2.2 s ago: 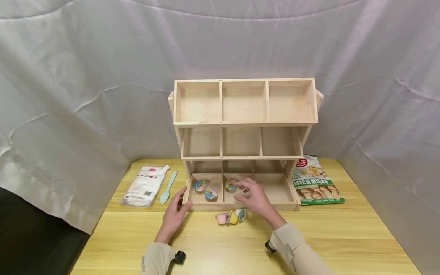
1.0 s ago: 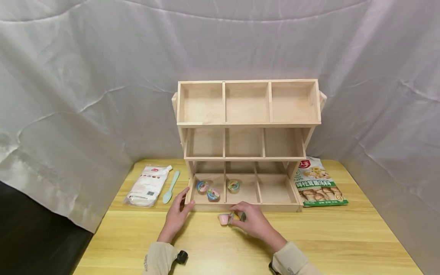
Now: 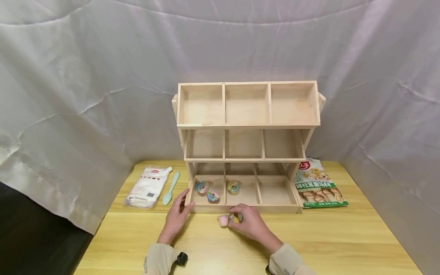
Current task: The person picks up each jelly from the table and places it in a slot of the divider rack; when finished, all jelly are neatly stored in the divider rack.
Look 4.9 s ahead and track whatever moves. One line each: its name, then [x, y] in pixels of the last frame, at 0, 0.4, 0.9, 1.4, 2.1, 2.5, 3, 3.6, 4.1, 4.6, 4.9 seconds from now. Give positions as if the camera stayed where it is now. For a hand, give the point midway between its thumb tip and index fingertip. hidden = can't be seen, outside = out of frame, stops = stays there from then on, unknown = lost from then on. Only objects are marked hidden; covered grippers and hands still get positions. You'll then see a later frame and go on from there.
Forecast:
yellow jelly cup: [234, 219] [233, 219] [232, 218] [233, 212] [238, 204] [241, 202] [244, 201] [244, 201] [248, 196] [249, 192] [249, 192]
right hand: [229, 219] [230, 219] [231, 216] [233, 212] [238, 203] [242, 201] [244, 199] [244, 200] [248, 195] [249, 191] [250, 191]

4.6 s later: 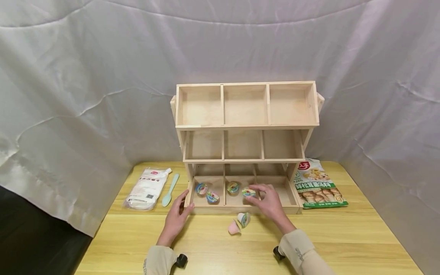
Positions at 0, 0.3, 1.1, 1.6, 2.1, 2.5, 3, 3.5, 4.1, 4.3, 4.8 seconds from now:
right hand: [249, 192] [249, 192] [248, 193] [246, 194] [247, 196] [246, 194] [247, 196] [247, 197] [248, 196] [248, 194] [247, 204]

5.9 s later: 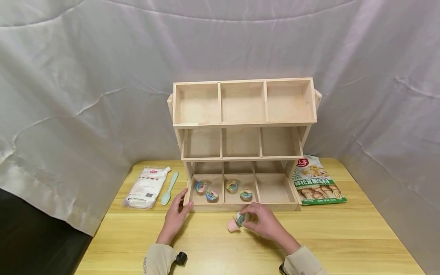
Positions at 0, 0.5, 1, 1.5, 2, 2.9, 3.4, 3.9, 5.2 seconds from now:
white jelly cup: [241, 219] [244, 224] [244, 224] [245, 222] [245, 214] [251, 207] [252, 205] [253, 204] [264, 194]
right hand: [242, 220] [244, 224] [244, 224] [245, 221] [245, 212] [248, 202] [248, 205] [249, 204] [260, 194]

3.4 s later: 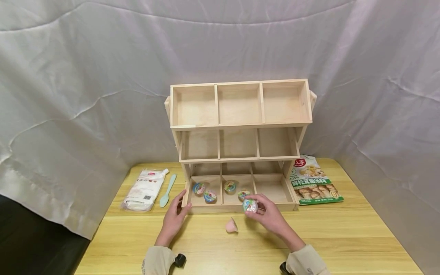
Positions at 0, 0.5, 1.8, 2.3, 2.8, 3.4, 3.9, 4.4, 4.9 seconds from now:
white jelly cup: [250, 205] [251, 205] [261, 195] [263, 191] [267, 183] [269, 181] [267, 180] [265, 183] [263, 185]
right hand: [246, 205] [247, 205] [258, 194] [260, 191] [264, 181] [266, 180] [264, 179] [262, 182] [260, 184]

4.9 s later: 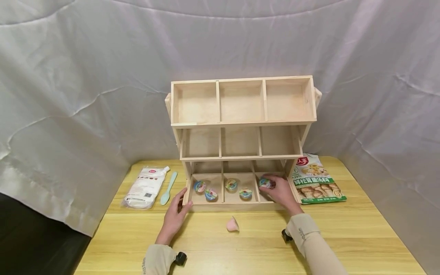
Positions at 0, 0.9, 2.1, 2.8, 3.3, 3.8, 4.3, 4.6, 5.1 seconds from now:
right hand: [262, 182] [263, 183] [262, 182] [239, 204] [232, 218] [230, 223] [230, 222] stops

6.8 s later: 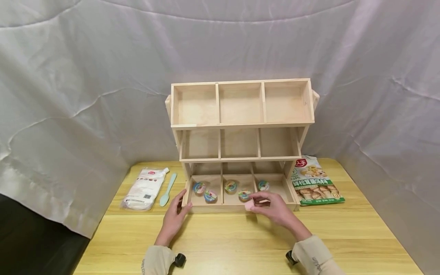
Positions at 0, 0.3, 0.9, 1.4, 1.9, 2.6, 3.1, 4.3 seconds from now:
pink jelly cup: [250, 205] [254, 203] [265, 198] [276, 195] [279, 193] [279, 193] [277, 195] [275, 195]
right hand: [251, 203] [256, 201] [266, 197] [278, 191] [282, 190] [280, 189] [278, 191] [273, 193]

